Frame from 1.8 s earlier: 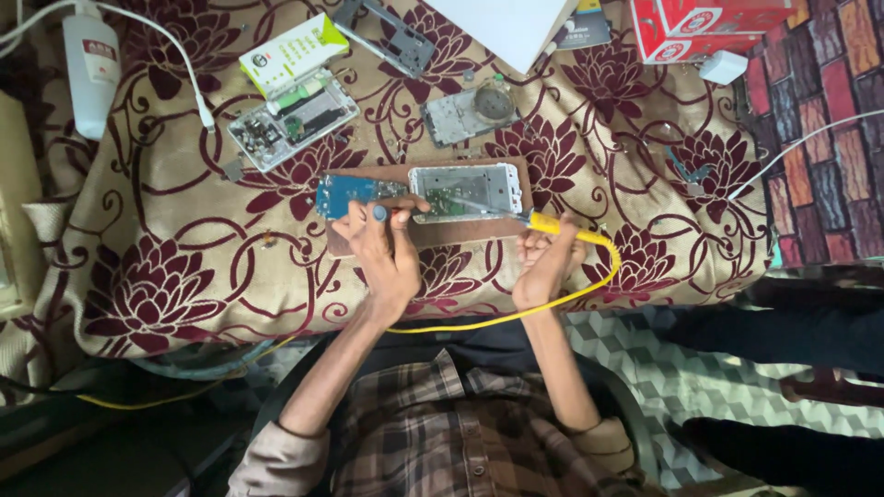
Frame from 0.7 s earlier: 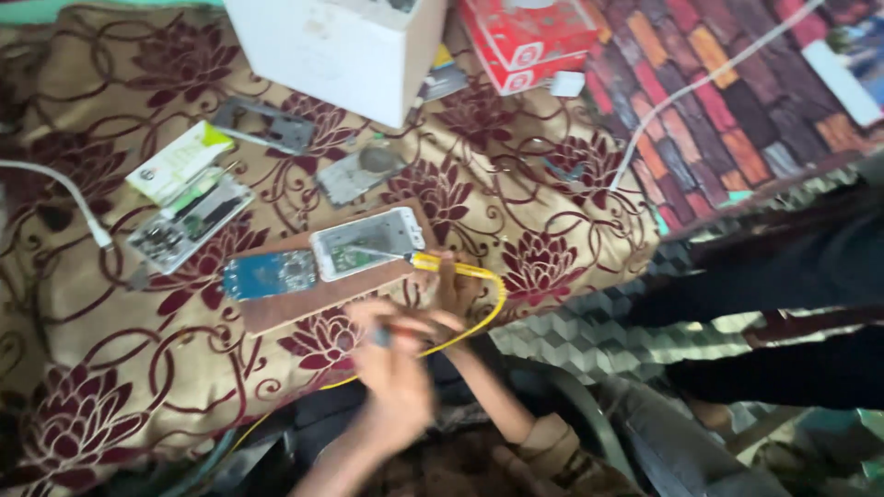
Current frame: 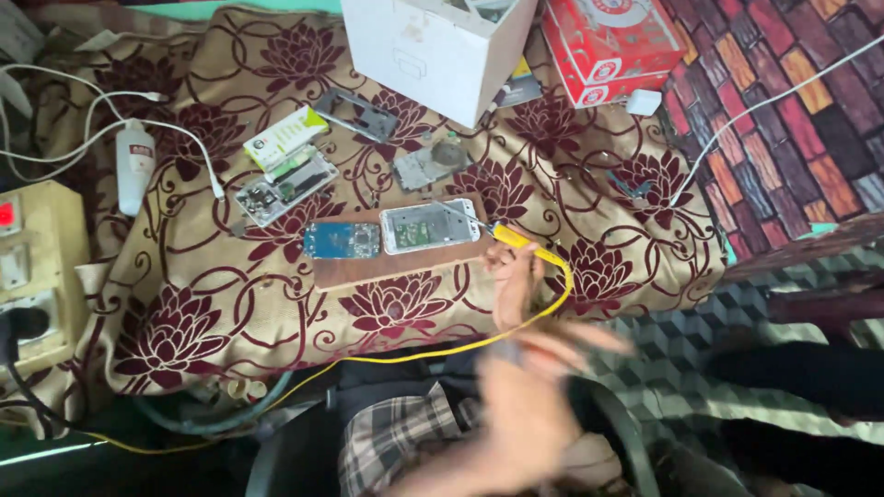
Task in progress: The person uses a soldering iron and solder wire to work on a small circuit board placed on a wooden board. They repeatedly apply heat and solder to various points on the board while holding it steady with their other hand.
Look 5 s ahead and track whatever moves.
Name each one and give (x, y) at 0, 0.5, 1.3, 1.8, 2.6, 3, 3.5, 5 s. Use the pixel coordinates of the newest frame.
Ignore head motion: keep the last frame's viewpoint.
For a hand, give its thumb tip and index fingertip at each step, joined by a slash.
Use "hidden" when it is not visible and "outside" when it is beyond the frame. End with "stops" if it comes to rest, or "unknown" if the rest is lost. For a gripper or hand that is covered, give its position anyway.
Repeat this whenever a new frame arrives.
orange screwdriver with blue-grey cap: (514, 351) (357, 221) (353, 230) (359, 236) (349, 235) (357, 232) (345, 236) (357, 239)
left hand: (557, 360)/(575, 363) (366, 223)/(380, 221) (362, 229)/(377, 230) (368, 235)/(378, 228) (361, 235)/(371, 227) (366, 234)/(377, 232) (356, 235)/(367, 232) (360, 246)/(376, 238)
right hand: (535, 243)/(509, 231) (538, 232)/(514, 233) (527, 208)/(500, 215) (544, 218)/(516, 221) (529, 219)/(502, 223) (530, 219)/(500, 225) (524, 219)/(493, 223) (522, 222)/(497, 218)

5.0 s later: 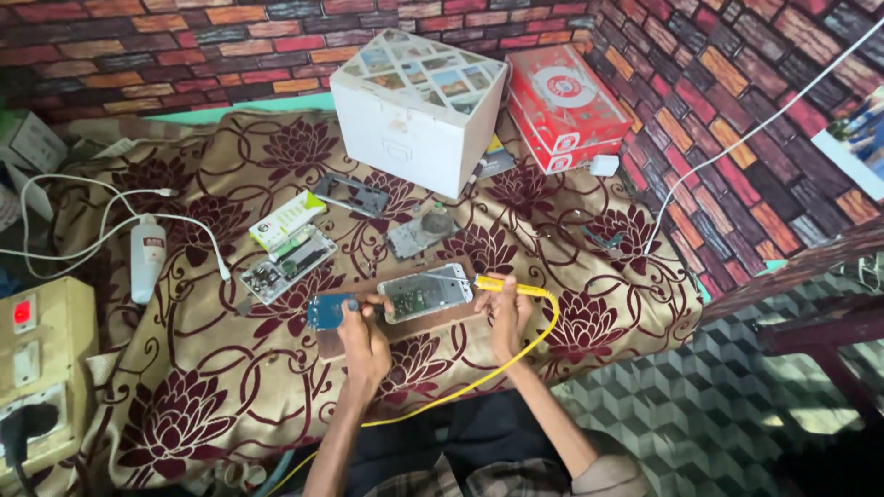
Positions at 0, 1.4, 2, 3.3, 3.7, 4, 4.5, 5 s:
yellow soldering iron: (486, 282) (464, 222) (492, 243) (477, 300) (474, 297) (452, 278) (426, 256) (414, 252)
orange screwdriver with blue-grey cap: (356, 306) (368, 303) (364, 309) (352, 314) (360, 313) (357, 313) (316, 338) (489, 433)
left hand: (359, 313)/(374, 304) (371, 311)/(382, 303) (364, 313)/(381, 306) (360, 312)/(372, 307) (364, 312)/(377, 310) (362, 315)/(372, 309) (334, 340)/(348, 335) (456, 467)/(477, 433)
right hand: (512, 277)/(488, 275) (467, 216)/(467, 223) (505, 247)/(494, 241) (499, 289)/(477, 295) (490, 284)/(476, 293) (455, 268)/(461, 278) (403, 262)/(413, 262) (393, 262)/(403, 261)

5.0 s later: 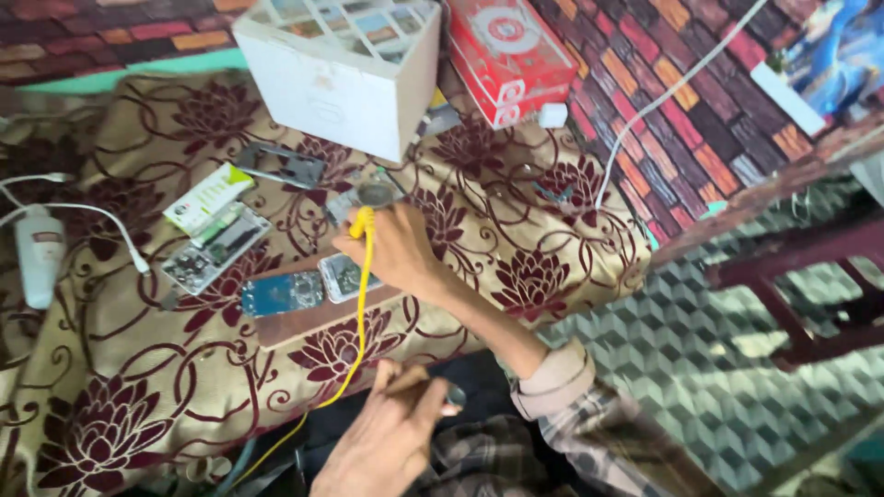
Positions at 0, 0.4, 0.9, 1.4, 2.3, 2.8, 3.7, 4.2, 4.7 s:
yellow soldering iron: (360, 224) (368, 215) (384, 217) (400, 238) (395, 237) (405, 239) (420, 236) stops
orange screwdriver with blue-grey cap: (452, 400) (377, 388) (277, 373) (303, 288) (311, 295) stops
left hand: (421, 437)/(440, 402) (679, 494)/(722, 468) (304, 346)/(315, 342) (310, 286)/(333, 282) (317, 304)/(329, 287) (319, 295)/(330, 286) stops
right hand: (338, 236)/(349, 234) (346, 230)/(360, 226) (372, 216)/(385, 219) (396, 232)/(400, 245) (390, 224)/(406, 241) (399, 231)/(415, 247) (423, 221)/(431, 242) (422, 225)/(434, 245) (417, 226)/(429, 246)

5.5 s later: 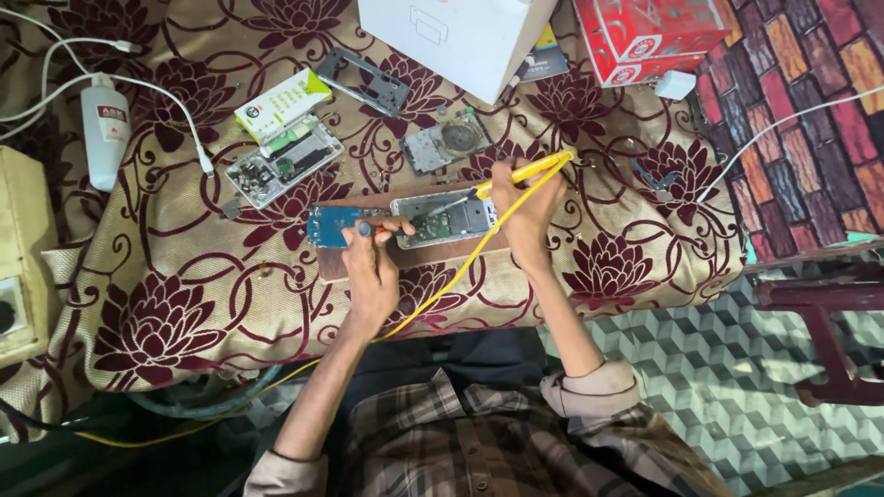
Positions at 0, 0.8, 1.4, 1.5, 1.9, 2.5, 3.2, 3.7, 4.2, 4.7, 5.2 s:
yellow soldering iron: (495, 185) (529, 220) (525, 228) (522, 227) (511, 227) (516, 223) (524, 244) (528, 250) (520, 252) (520, 261) (516, 253)
orange screwdriver with blue-grey cap: (372, 229) (371, 233) (376, 255) (491, 304) (434, 289) (376, 275) (357, 253) (376, 258) (376, 254) (377, 249) (378, 247)
left hand: (375, 234)/(394, 226) (378, 234)/(392, 228) (404, 254)/(408, 249) (511, 292)/(514, 281) outside (394, 274)/(400, 270) (367, 249)/(377, 244) (378, 263)/(395, 250) (379, 255)/(392, 246) (381, 249)/(391, 233) (382, 248)/(393, 234)
right hand: (503, 171)/(503, 195) (549, 204)/(545, 223) (557, 233)/(527, 233) (552, 231)/(523, 231) (540, 226)/(519, 222) (537, 229)/(522, 218) (552, 242)/(536, 238) (555, 247)/(540, 243) (545, 249)/(531, 246) (542, 258)/(533, 253) (535, 249)/(527, 247)

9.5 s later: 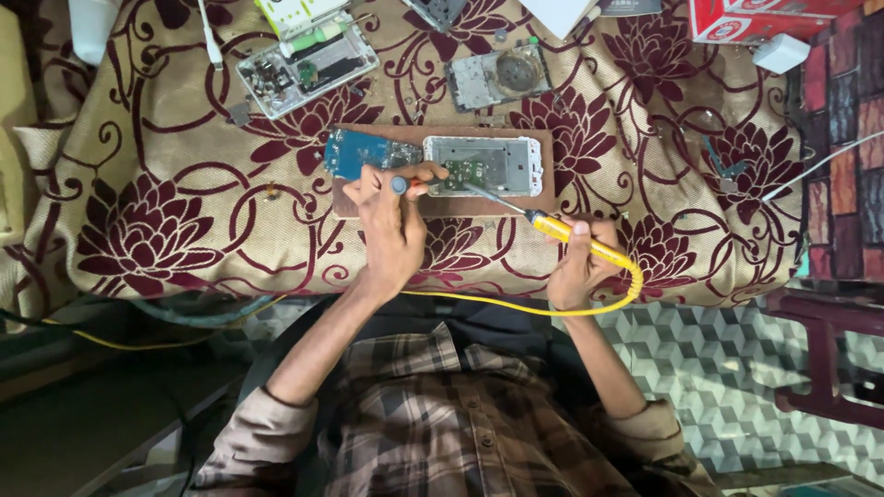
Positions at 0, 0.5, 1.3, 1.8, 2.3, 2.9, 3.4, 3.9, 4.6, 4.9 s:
yellow soldering iron: (548, 225) (526, 228) (504, 249) (515, 236) (508, 251) (511, 242) (537, 223) (579, 214) (588, 192) (566, 202)
orange screwdriver with blue-grey cap: (406, 184) (418, 190) (425, 203) (418, 200) (417, 199) (412, 193) (414, 189) (405, 178) (399, 180) (399, 183)
left hand: (407, 194)/(424, 180) (418, 200)/(431, 187) (426, 211)/(436, 186) (420, 213)/(430, 197) (416, 208)/(429, 194) (415, 198)/(428, 189) (414, 197)/(429, 185) (410, 183)/(422, 179) (404, 184)/(414, 179) (403, 186)/(415, 177)
right hand: (579, 224)/(570, 226) (554, 222)/(557, 253) (524, 243)/(529, 276) (539, 230)/(538, 267) (529, 249)/(531, 280) (531, 243)/(530, 267) (563, 222)/(553, 240) (622, 210)/(579, 217) (624, 211)/(599, 190) (609, 199)/(579, 195)

